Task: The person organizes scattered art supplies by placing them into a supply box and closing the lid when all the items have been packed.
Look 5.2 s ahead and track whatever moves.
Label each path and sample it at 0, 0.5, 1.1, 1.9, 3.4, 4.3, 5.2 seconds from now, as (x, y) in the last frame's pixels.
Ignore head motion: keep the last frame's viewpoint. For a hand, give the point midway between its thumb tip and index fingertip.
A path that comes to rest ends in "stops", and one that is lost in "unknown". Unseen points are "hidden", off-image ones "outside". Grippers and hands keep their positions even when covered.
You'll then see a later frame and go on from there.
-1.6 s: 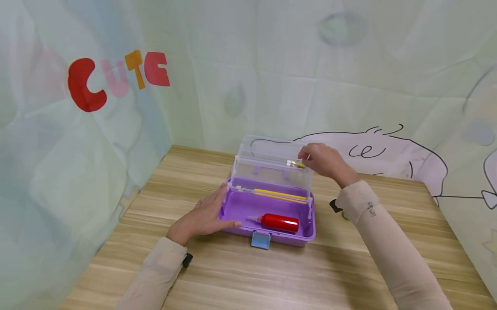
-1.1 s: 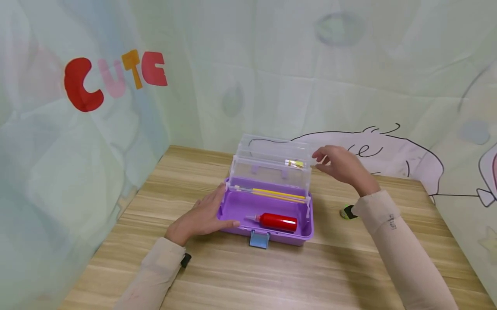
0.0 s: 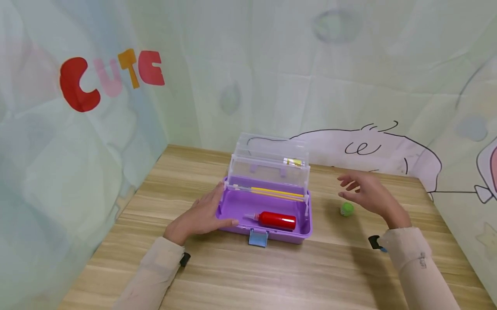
small green-lidded paint pot: (346, 208) (346, 208) (346, 208) (346, 208) (346, 207) (338, 192) (329, 168)
right hand: (327, 186) (332, 196) (331, 204) (330, 208) (330, 207) (324, 192) (314, 170)

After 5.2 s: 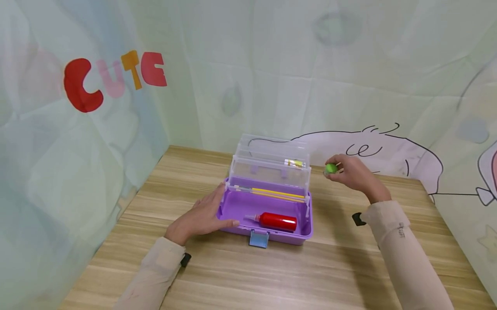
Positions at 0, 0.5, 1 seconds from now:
small green-lidded paint pot: (330, 170) (321, 159) (313, 150)
right hand: (315, 171) (308, 160) (299, 152)

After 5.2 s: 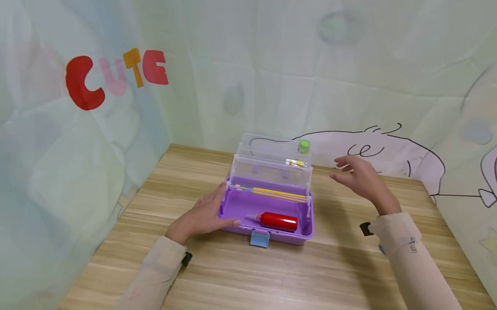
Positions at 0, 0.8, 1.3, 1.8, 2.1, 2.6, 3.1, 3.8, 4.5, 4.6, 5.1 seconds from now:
small blue-lidded paint pot: (382, 249) (382, 249) (382, 249) (382, 249) (382, 249) (382, 249) (389, 247) (389, 247) (388, 239) (386, 237) (378, 215)
right hand: (322, 168) (348, 194) (362, 218) (363, 232) (365, 235) (371, 241) (374, 243) (374, 243) (373, 235) (373, 233) (362, 212)

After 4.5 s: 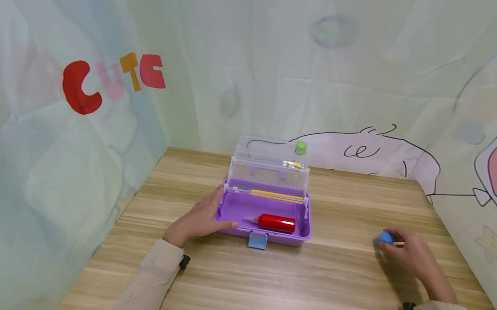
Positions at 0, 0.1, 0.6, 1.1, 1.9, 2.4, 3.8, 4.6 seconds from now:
small blue-lidded paint pot: (384, 239) (383, 237) (374, 215) (354, 197) (331, 177) (320, 165) (292, 147) (291, 147)
right hand: (370, 236) (370, 234) (359, 212) (339, 194) (317, 176) (306, 164) (280, 147) (279, 147)

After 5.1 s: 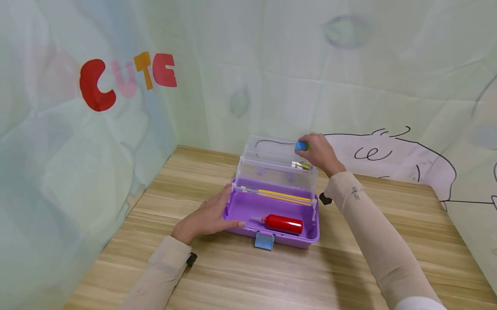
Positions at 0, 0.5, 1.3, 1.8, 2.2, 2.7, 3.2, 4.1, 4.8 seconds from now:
small blue-lidded paint pot: (301, 147) (300, 147) (311, 151) stops
left hand: (231, 200) (230, 200) (232, 199) (232, 199) (231, 197) (224, 180) (225, 158) (231, 152) (235, 155)
right hand: (288, 148) (291, 146) (305, 151) (313, 159) (315, 164) (314, 165) (311, 157) (304, 161) (303, 163)

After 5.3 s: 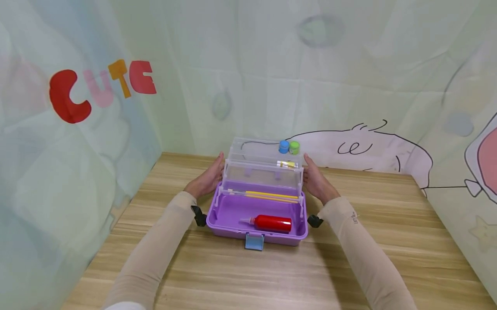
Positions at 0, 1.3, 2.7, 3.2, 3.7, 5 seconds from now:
purple supply box with clear lid: (261, 193) (260, 194) (261, 189) (260, 190) (260, 192) (259, 203)
left hand: (219, 158) (215, 150) (210, 143) (210, 145) (208, 150) (203, 170)
right hand: (291, 162) (297, 151) (304, 147) (305, 150) (300, 154) (297, 175)

